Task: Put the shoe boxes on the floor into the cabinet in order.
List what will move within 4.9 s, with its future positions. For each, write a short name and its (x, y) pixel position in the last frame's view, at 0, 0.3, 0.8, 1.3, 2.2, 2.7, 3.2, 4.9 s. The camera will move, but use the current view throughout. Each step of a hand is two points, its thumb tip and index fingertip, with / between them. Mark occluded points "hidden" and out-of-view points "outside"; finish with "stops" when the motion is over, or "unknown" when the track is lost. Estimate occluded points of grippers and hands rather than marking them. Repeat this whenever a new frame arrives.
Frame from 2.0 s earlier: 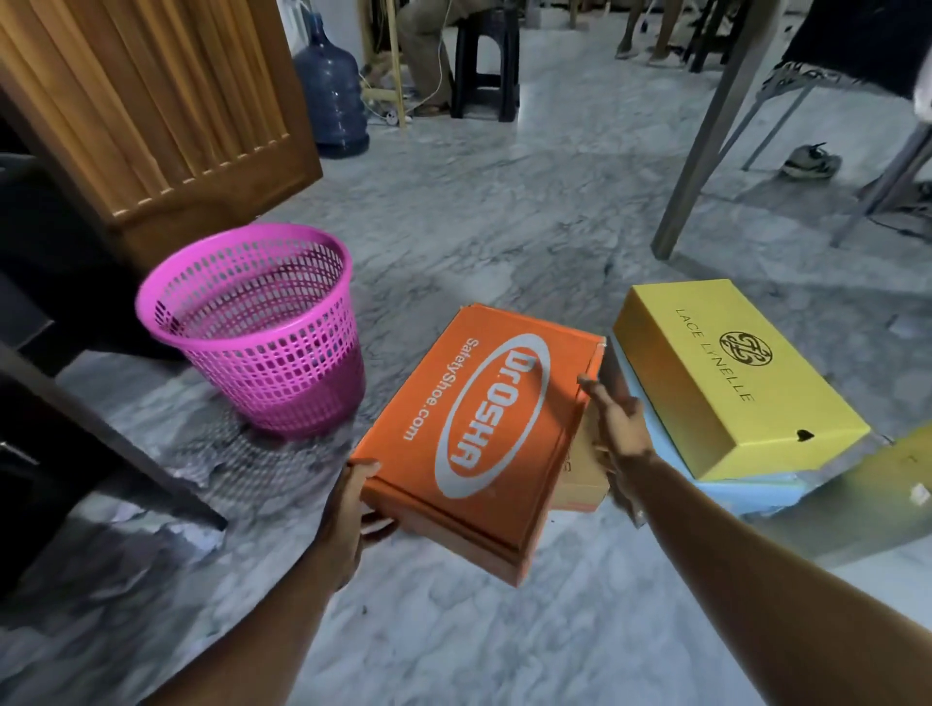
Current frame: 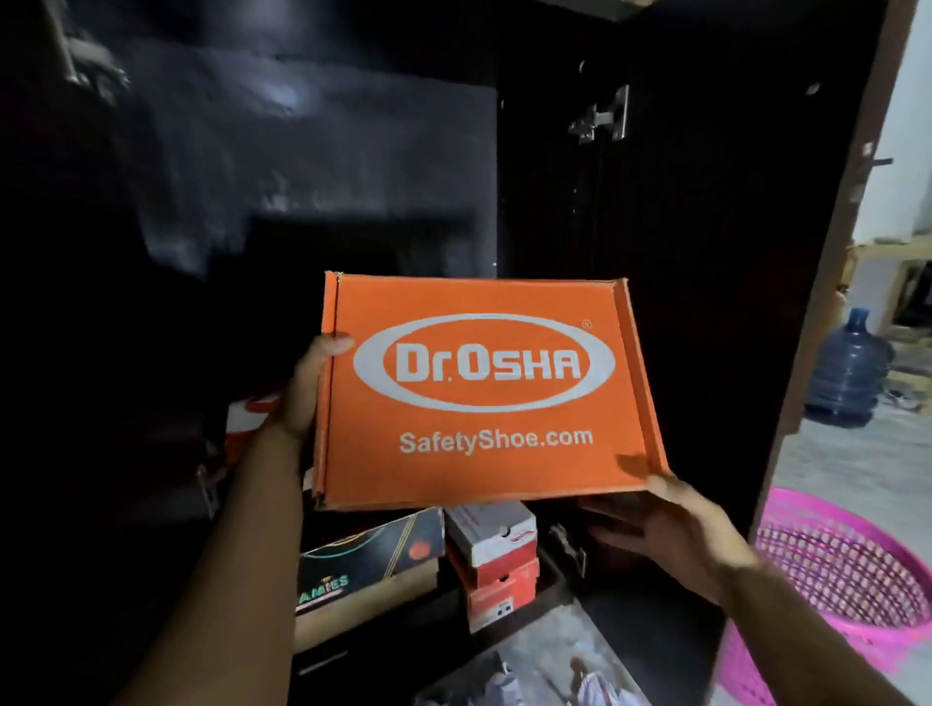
orange Dr. Osha shoe box: (484, 390) (437, 368) (338, 358) (325, 359) hidden hidden hidden (317, 372)
tan and red Skechers shoe box: outside outside outside outside outside outside outside (560, 513)
left hand: (360, 343)/(390, 341) (336, 287)/(311, 271) (349, 351)/(340, 320) (361, 339)/(351, 317) outside outside outside (441, 417)/(476, 405)
right hand: (646, 487)/(610, 442) (556, 381)/(548, 391) (441, 320)/(440, 355) (441, 351)/(439, 365) outside outside outside (722, 478)/(663, 481)

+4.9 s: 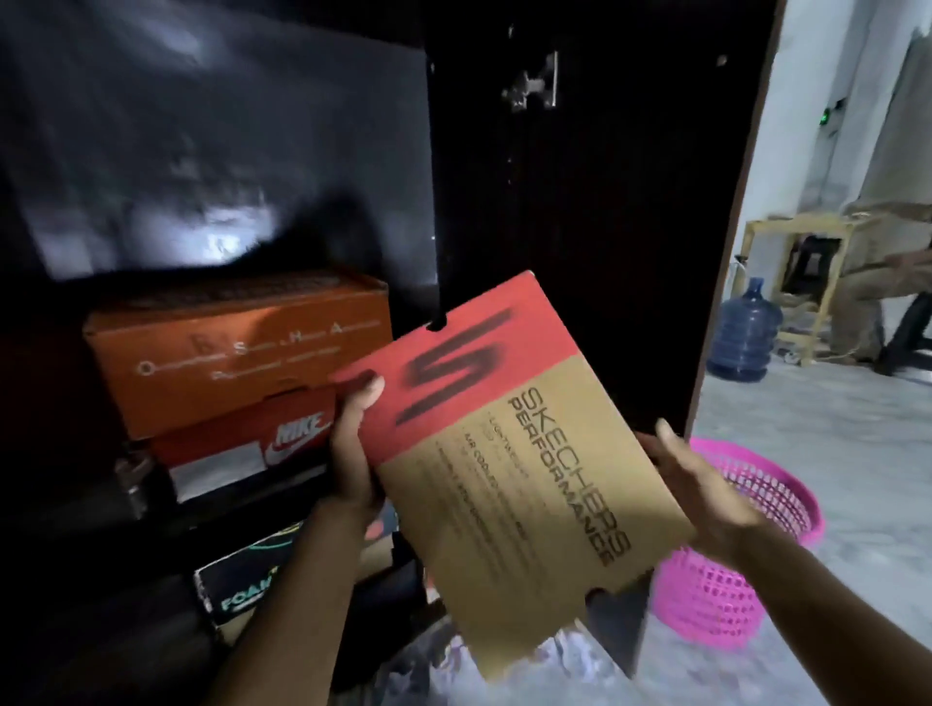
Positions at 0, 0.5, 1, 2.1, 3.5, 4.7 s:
tan and red Skechers shoe box: (510, 466) (349, 241) (248, 223) (231, 260) stops
left hand: (387, 385)/(422, 372) (203, 175)/(204, 219) (136, 220)/(75, 284) (479, 355)/(468, 338) outside (759, 517)/(734, 511)
right hand: (651, 421)/(601, 431) (461, 328)/(455, 306) (350, 208)/(366, 241) (520, 352)/(514, 335) outside (895, 534)/(872, 520)

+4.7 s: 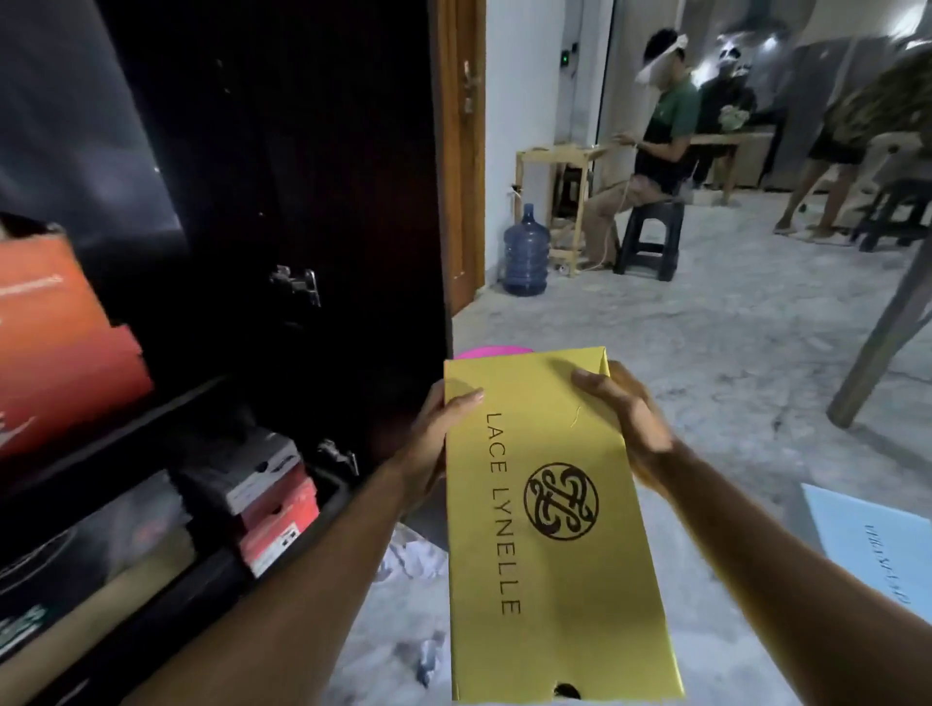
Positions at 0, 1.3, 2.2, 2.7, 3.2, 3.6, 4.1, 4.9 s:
yellow Lace Lynelle shoe box: (550, 517) (219, 326) (194, 312) (194, 333) stops
light blue Veranevada shoe box: (877, 553) (877, 553) (877, 553) (877, 553) (877, 553) (898, 567) (878, 570) (653, 543)
left hand: (488, 395)/(486, 397) (225, 362)/(227, 332) (226, 347)/(197, 301) (444, 416)/(442, 388) (749, 531)/(739, 500) (860, 586)/(796, 567) (796, 593)/(779, 592) (566, 438)/(572, 444)
right hand: (569, 379)/(569, 375) (265, 312)/(312, 342) (237, 368)/(240, 340) (482, 417)/(475, 398) (831, 528)/(820, 511) outside outside (667, 435)/(662, 414)

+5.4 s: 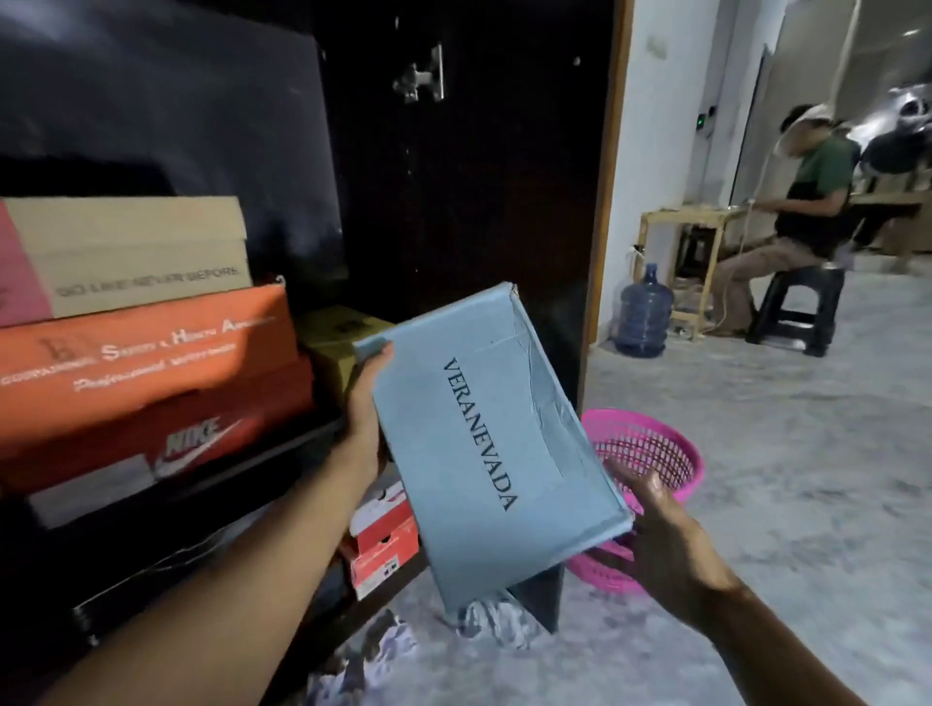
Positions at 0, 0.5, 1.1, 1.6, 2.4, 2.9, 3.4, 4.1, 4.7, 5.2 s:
light blue Veranevada shoe box: (488, 444) (424, 334) (366, 307) (359, 302) (362, 322) stops
black Skechers GoWalk shoe box: outside outside outside outside outside outside outside outside outside (465, 491)
left hand: (396, 345)/(406, 361) (334, 267)/(312, 259) (347, 325)/(349, 305) (353, 334)/(337, 279) (664, 511)/(665, 488) outside outside (900, 697)/(865, 695) (696, 582)/(675, 560) (447, 514)/(451, 496)
right hand: (640, 482)/(600, 460) (457, 382)/(494, 374) (368, 319)/(383, 320) (356, 354)/(351, 337) (752, 532)/(734, 509) outside outside outside (772, 581)/(758, 540) (499, 381)/(506, 378)

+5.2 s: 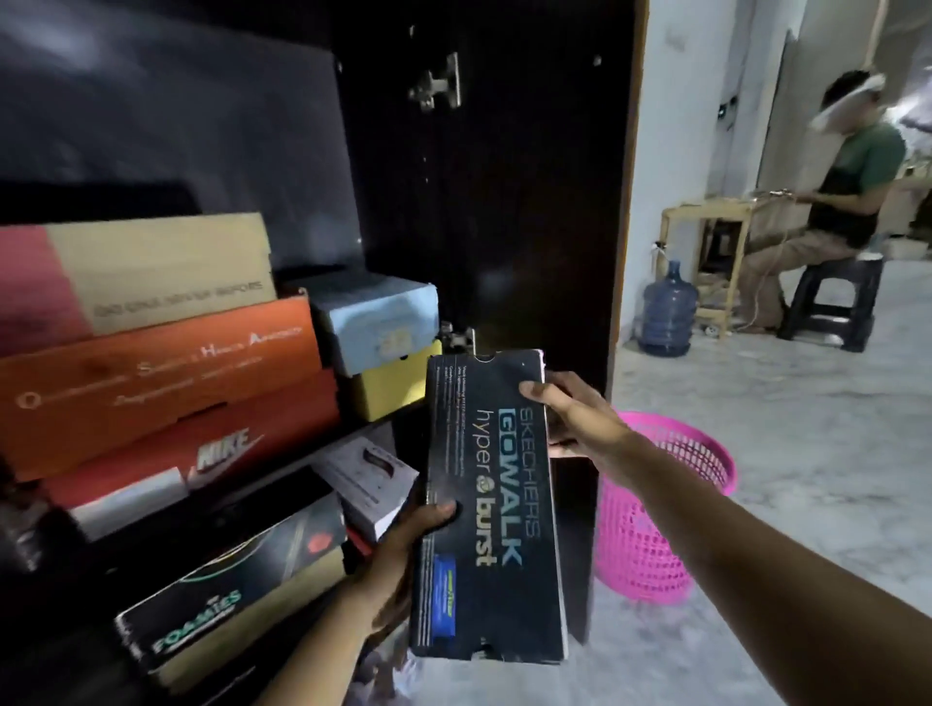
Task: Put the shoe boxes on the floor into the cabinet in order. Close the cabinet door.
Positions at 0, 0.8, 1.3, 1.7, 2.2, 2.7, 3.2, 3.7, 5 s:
black Skechers GoWalk shoe box: (489, 502) (371, 271) (362, 260) (357, 256) (359, 257) (357, 253) (373, 241) (390, 212) hidden
dark right cabinet door: (542, 255) (542, 255) (542, 255) (542, 255) (542, 255) (542, 255) (536, 243) (458, 250) (387, 267)
left hand: (472, 527)/(474, 506) (345, 224)/(301, 235) (346, 268)/(345, 219) (329, 278)/(338, 218) (347, 293)/(338, 225) (326, 286)/(335, 232) (385, 276)/(352, 224) (350, 160)/(332, 134) outside
right hand: (521, 389)/(528, 385) (409, 295)/(411, 296) (375, 287)/(390, 258) (356, 310)/(358, 272) (349, 328)/(351, 295) (552, 123)/(569, 97) (593, 15)/(608, 33) outside (266, 45)/(256, 37)

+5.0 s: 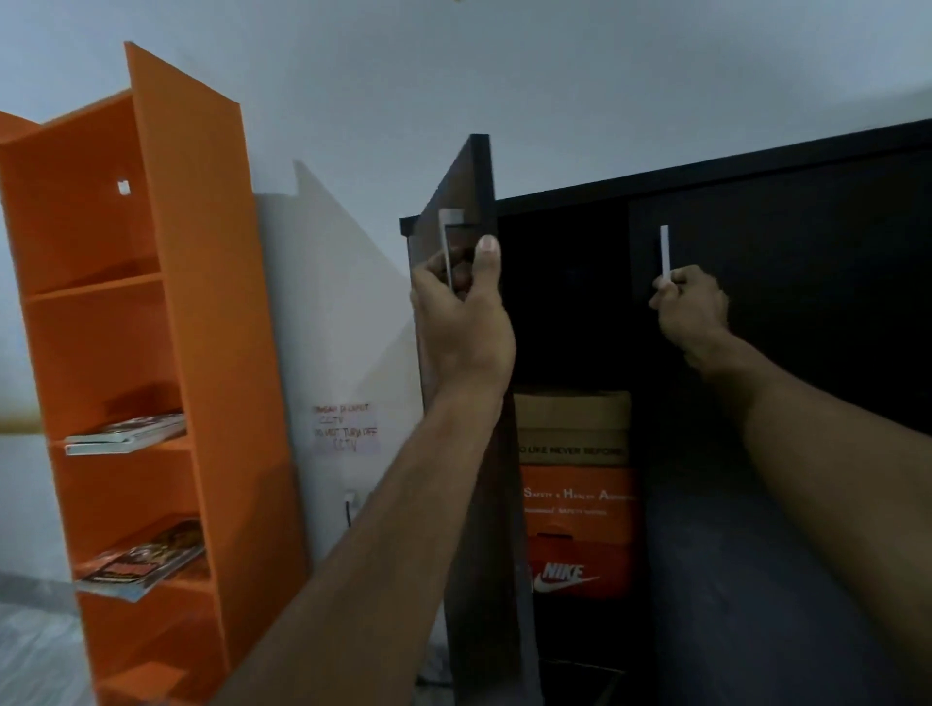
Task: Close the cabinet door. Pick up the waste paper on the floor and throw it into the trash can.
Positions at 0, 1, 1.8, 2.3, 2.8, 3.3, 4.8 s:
dark right cabinet door: (786, 466) (808, 471) outside stops
dark left cabinet door: (469, 451) (526, 367) outside outside outside outside hidden
left hand: (486, 243)/(473, 260) (598, 289)/(604, 274) (649, 498)/(641, 466) outside outside outside outside
right hand: (659, 285)/(656, 277) (675, 280)/(662, 282) (662, 423)/(664, 427) outside outside outside outside

